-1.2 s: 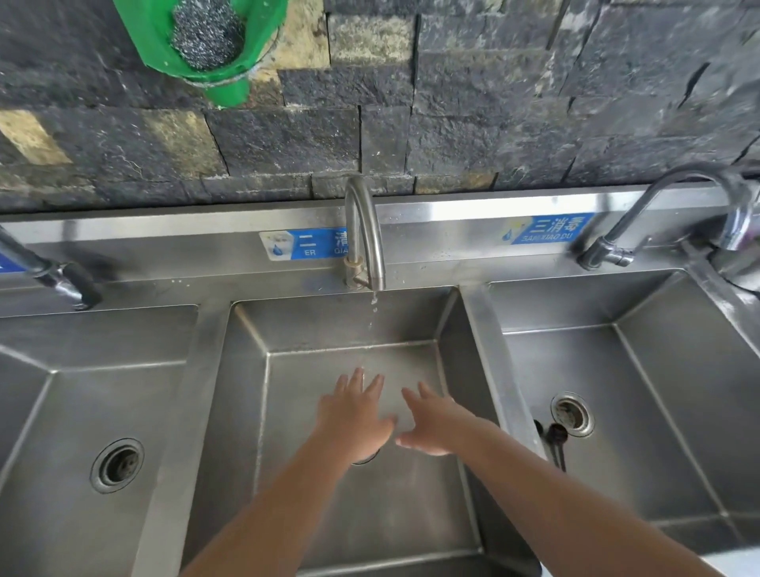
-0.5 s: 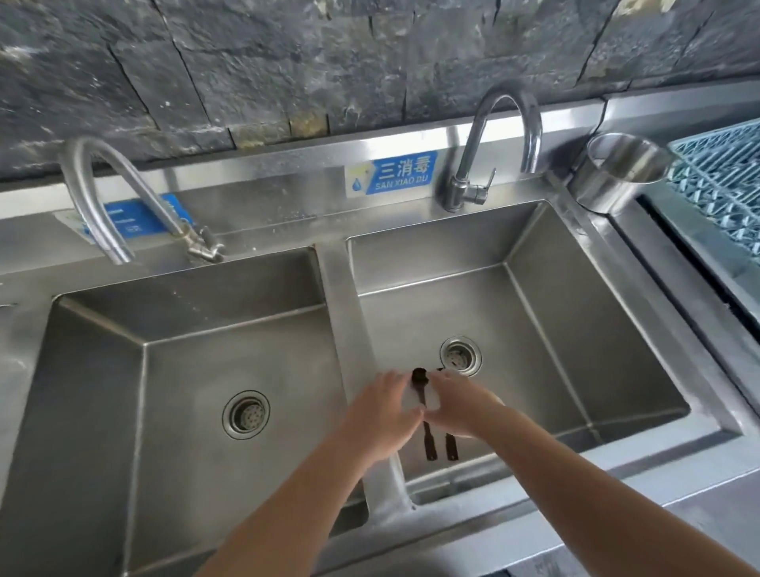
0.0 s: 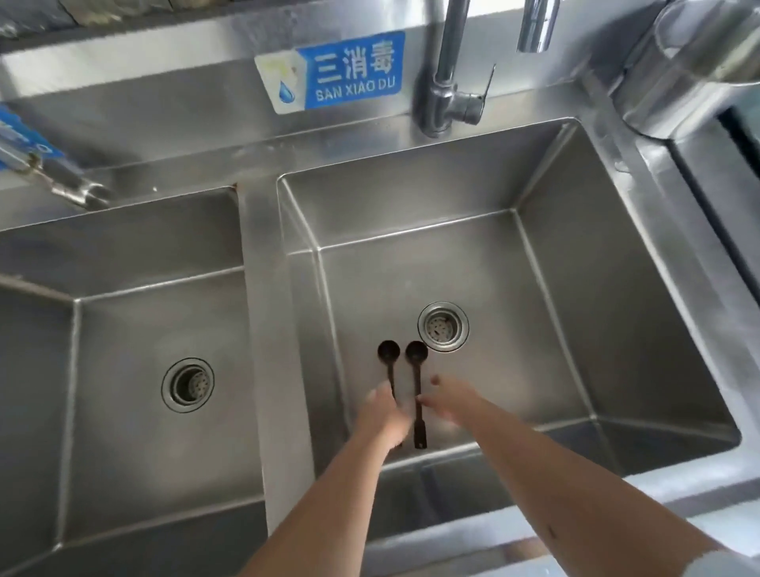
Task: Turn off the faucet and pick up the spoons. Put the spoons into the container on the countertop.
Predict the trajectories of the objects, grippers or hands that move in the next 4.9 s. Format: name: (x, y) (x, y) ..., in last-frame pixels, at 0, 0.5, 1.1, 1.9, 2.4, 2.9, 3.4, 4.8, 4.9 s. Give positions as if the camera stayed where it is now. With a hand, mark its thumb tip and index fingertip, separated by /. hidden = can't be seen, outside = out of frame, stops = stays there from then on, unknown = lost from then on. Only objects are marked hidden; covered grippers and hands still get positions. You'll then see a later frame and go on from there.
dark brown long-handled spoon: (393, 393) (399, 395) (398, 347) (358, 367) (340, 395) (299, 474) outside hidden hidden
dark brown long-handled spoon: (418, 394) (416, 394) (461, 352) (459, 369) (454, 392) (409, 507) outside hidden hidden
left hand: (408, 399)/(401, 395) (397, 392)/(397, 386) (406, 341)/(403, 335) (357, 354)/(369, 348) (346, 380)/(355, 389) (329, 446)/(328, 465) outside unknown
right hand: (419, 400)/(428, 390) (413, 391)/(417, 391) (451, 342)/(444, 340) (462, 359)/(447, 363) (455, 389)/(442, 392) (401, 481)/(392, 491) outside unknown

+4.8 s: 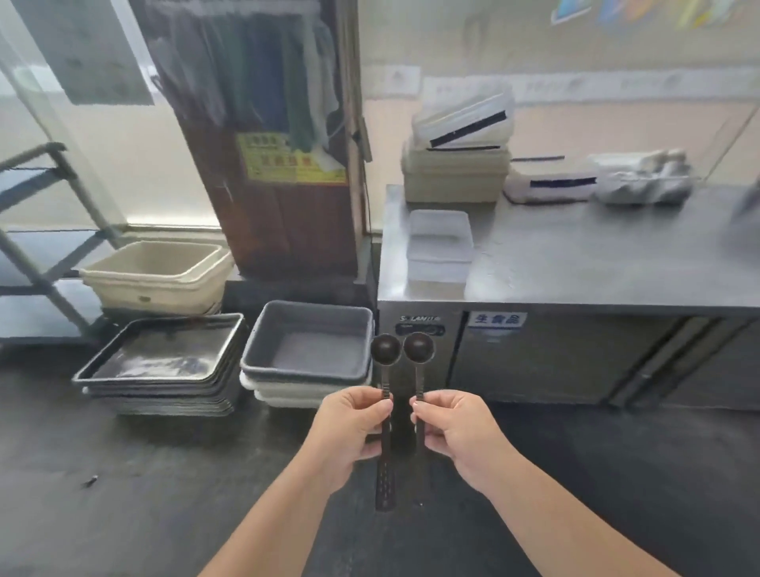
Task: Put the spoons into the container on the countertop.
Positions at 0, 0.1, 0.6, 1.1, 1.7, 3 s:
dark brown long-handled spoon: (386, 421) (394, 393) (412, 329) (447, 254) (434, 225) (434, 247)
dark brown long-handled spoon: (419, 419) (425, 395) (439, 332) (470, 253) (453, 229) (448, 247)
left hand: (392, 406)/(396, 404) (401, 380)/(404, 381) (418, 316)/(420, 315) (450, 245)/(452, 245) (434, 223)/(440, 219) (436, 249)/(437, 242)
right hand: (410, 404)/(405, 410) (418, 380)/(413, 385) (434, 320)/(432, 320) (465, 246)/(462, 248) (455, 229)/(449, 225) (446, 249)/(443, 244)

